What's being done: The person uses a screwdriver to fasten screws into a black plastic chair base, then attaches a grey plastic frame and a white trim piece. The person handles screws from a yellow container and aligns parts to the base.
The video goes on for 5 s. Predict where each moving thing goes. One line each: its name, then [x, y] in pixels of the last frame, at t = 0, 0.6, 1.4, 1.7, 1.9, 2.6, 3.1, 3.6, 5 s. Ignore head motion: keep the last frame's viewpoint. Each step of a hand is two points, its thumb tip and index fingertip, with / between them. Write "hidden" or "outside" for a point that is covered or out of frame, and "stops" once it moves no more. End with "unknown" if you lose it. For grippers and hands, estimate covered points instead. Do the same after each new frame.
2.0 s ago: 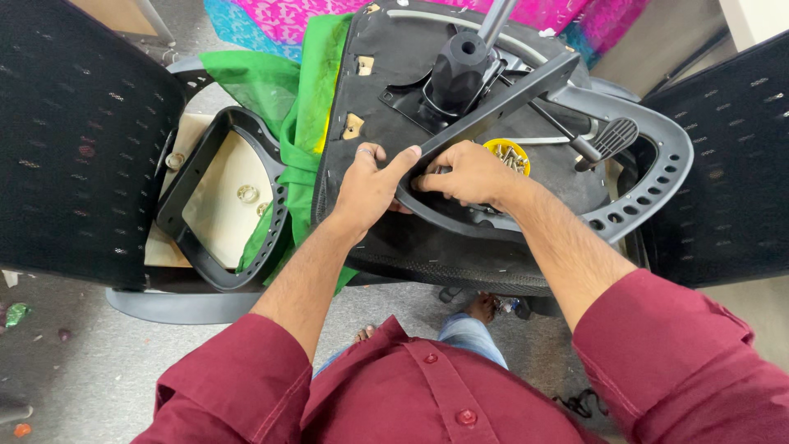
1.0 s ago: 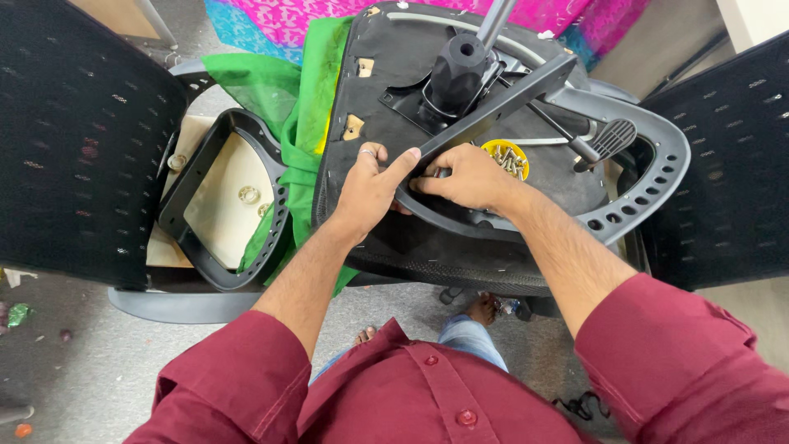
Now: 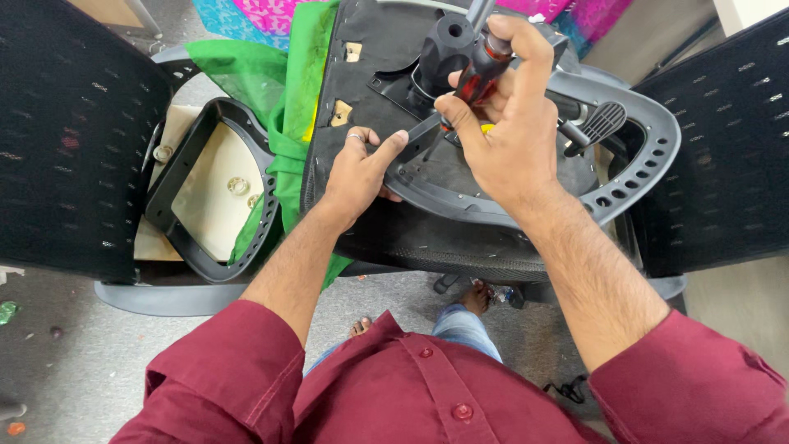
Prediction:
grey plastic armrest frame: [587, 207] [573, 214] [607, 197] [610, 198] [608, 199] [605, 199] [596, 202] stops
red and black screwdriver: [469, 89] [428, 107] [411, 119] [419, 115] [419, 116] [417, 109] [405, 109] [391, 118] [408, 115]
right hand: [445, 101]/[502, 35] [405, 125]/[450, 51] [403, 126]/[407, 84] [412, 127]/[428, 77] [426, 117]/[439, 78] [405, 125]/[446, 87] [405, 129]/[417, 80] [390, 137]/[390, 85] [402, 134]/[413, 80]

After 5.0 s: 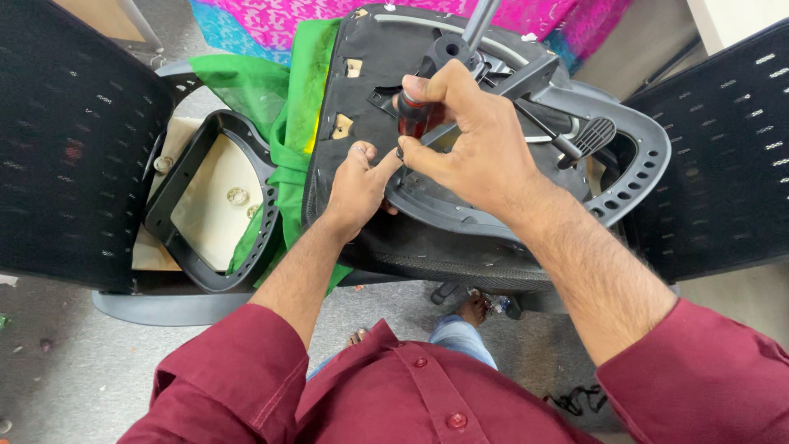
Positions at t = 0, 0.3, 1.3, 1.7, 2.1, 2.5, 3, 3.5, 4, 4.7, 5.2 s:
grey plastic armrest frame: [589, 213] [573, 222] [589, 211] [575, 218] [584, 214] [589, 213] [552, 236] [565, 242] [707, 218] [738, 244] [732, 230]
red and black screwdriver: [411, 126] [409, 132] [420, 122] [420, 126] [439, 118] [474, 114] [613, 228] [616, 269] [686, 285] [739, 277] [734, 266]
left hand: [403, 148]/[379, 159] [400, 152]/[384, 157] [403, 150]/[381, 156] [405, 149]/[384, 156] [407, 151]/[383, 158] [409, 150]/[384, 157] [420, 156]/[417, 170] [425, 191]/[431, 191] [576, 183]/[581, 173] [645, 260]/[639, 261] [646, 255]/[630, 245]
right hand: [404, 144]/[415, 93] [388, 146]/[416, 108] [407, 147]/[436, 97] [398, 144]/[443, 100] [420, 124]/[471, 92] [465, 112]/[526, 77] [643, 185]/[642, 192] [601, 215]/[615, 220] [742, 206]/[722, 217] [773, 226]/[780, 240] [768, 208]/[766, 216]

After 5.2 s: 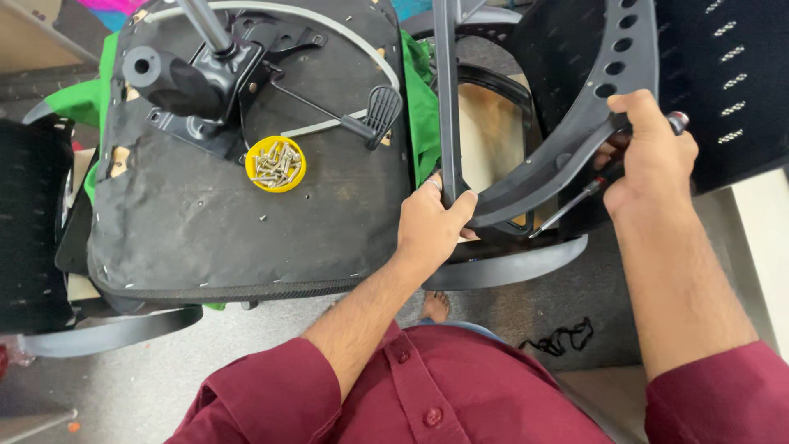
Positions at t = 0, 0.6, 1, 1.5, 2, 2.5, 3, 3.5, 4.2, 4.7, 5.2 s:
grey plastic armrest frame: [577, 138] [372, 188] [81, 264] outside outside outside [36, 212] [41, 216] outside stops
red and black screwdriver: [597, 185] [476, 210] [280, 247] [74, 257] [50, 238] [86, 222] [114, 229] [78, 205] [334, 194] [432, 195] [481, 195]
left hand: [470, 193]/[467, 182] [310, 235]/[287, 189] [134, 294]/[96, 246] [63, 313]/[19, 290] [18, 298]/outside [28, 268]/[26, 238] [98, 259]/[109, 245] [88, 233]/[92, 222] [206, 180]/[207, 174] [335, 165]/[344, 161] [374, 131]/[380, 124]
right hand: [621, 97]/[630, 107] [482, 128]/[481, 126] [249, 168]/[256, 163] [3, 201]/[28, 190] [3, 198]/[24, 198] [59, 187]/[103, 184] [68, 194]/[104, 180] [13, 153]/[59, 136] [334, 118]/[361, 121] [438, 132]/[446, 132] [468, 152]/[471, 156]

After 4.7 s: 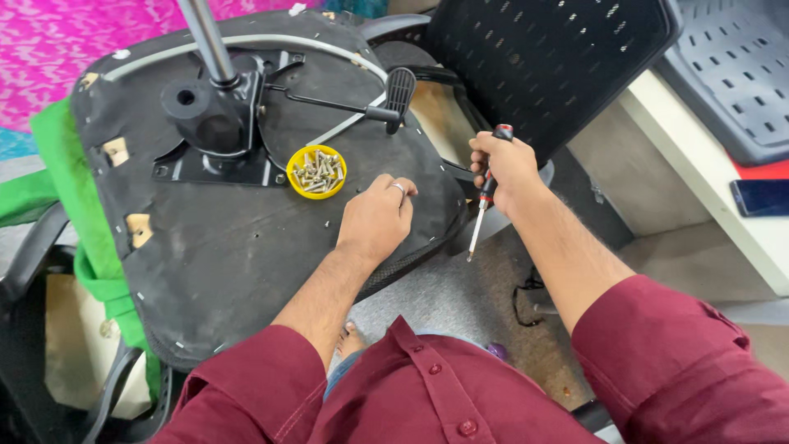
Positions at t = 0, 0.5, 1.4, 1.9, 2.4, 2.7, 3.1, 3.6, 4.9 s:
red and black screwdriver: [487, 192] [495, 183] [465, 168] [462, 158] [483, 150] [504, 134] [523, 130] [515, 142] [355, 104]
dark plastic armrest frame: [462, 179] [462, 179] [445, 151] [447, 142] [465, 145] [472, 119] [481, 102] [445, 147] [258, 255]
left hand: [408, 199]/[412, 193] [422, 160]/[424, 153] [402, 153]/[402, 144] [400, 157]/[400, 150] [407, 165]/[406, 159] [401, 172]/[402, 161] [404, 163]/[401, 142] [339, 51]/[339, 65] [93, 281]/[80, 285]
right hand: [473, 141]/[479, 139] [470, 154]/[472, 157] [457, 181]/[467, 180] [462, 174]/[472, 164] [477, 171]/[492, 165] [489, 157]/[509, 150] [503, 154]/[519, 147] [509, 168]/[504, 139] [355, 128]/[332, 109]

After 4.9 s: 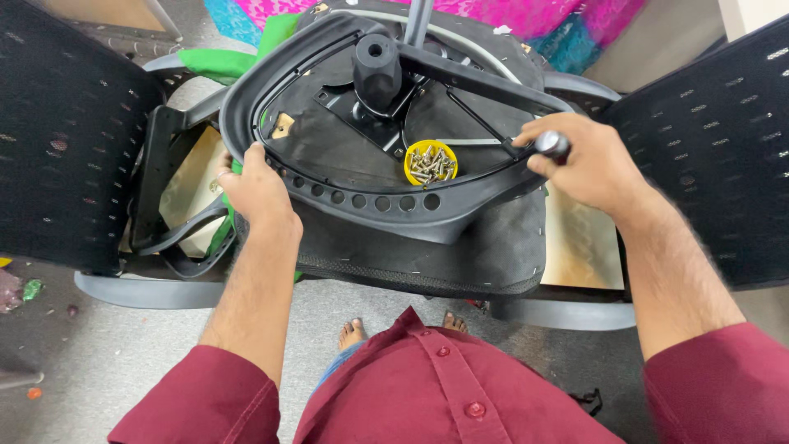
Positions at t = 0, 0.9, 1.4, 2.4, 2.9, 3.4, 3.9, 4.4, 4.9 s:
red and black screwdriver: [551, 146] [569, 177] [626, 157] [514, 248] [515, 161] [383, 114] [348, 107] [422, 57] [381, 98]
dark plastic armrest frame: [425, 217] [445, 227] [458, 231] [383, 235] [383, 235] [393, 234] [329, 206] [282, 203] [265, 201]
white curved trim strip: [481, 52] [481, 52] [616, 74] [581, 172] [415, 217] [392, 214] [368, 203] [344, 204] [338, 203]
left hand: [255, 145]/[242, 142] [382, 185]/[388, 183] [396, 185]/[400, 184] [485, 146]/[482, 146] [368, 121]/[378, 105] [297, 115]/[302, 101] [294, 111]/[306, 87] [308, 102]/[308, 88] [310, 94]/[282, 61]
right hand: [534, 164]/[528, 137] [556, 131]/[561, 133] [642, 112]/[638, 113] [506, 193]/[514, 187] [479, 143]/[494, 153] [356, 122]/[374, 99] [351, 134]/[355, 58] [400, 14]/[416, 8] [353, 87]/[370, 88]

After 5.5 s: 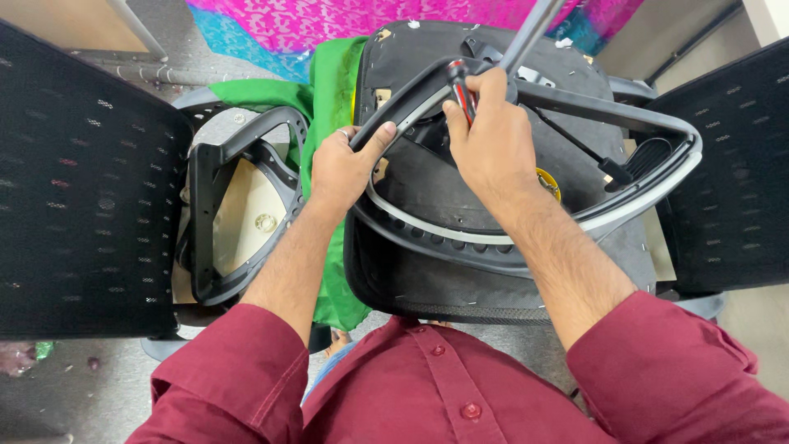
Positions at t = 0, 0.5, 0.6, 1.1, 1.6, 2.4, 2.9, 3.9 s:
red and black screwdriver: [465, 101] [458, 99] [441, 111] [416, 146] [415, 175] [415, 181] [423, 181] [422, 179]
dark plastic armrest frame: [481, 254] [482, 252] [483, 251] [466, 249] [461, 256] [464, 259] [464, 254] [491, 257]
white curved trim strip: [459, 236] [458, 233] [459, 231] [452, 228] [454, 234] [457, 231] [458, 228] [550, 223]
left hand: [393, 128]/[375, 147] [387, 128]/[374, 139] [378, 129]/[372, 137] [367, 152]/[368, 145] [366, 154]/[362, 145] [370, 164]/[366, 147] [368, 172]/[343, 134] [408, 206]/[412, 202]
right hand: [449, 103]/[477, 82] [441, 109]/[466, 87] [428, 123]/[449, 94] [406, 163]/[414, 132] [416, 194]/[421, 162] [421, 197]/[413, 167] [431, 197]/[421, 167] [419, 236]/[425, 219]

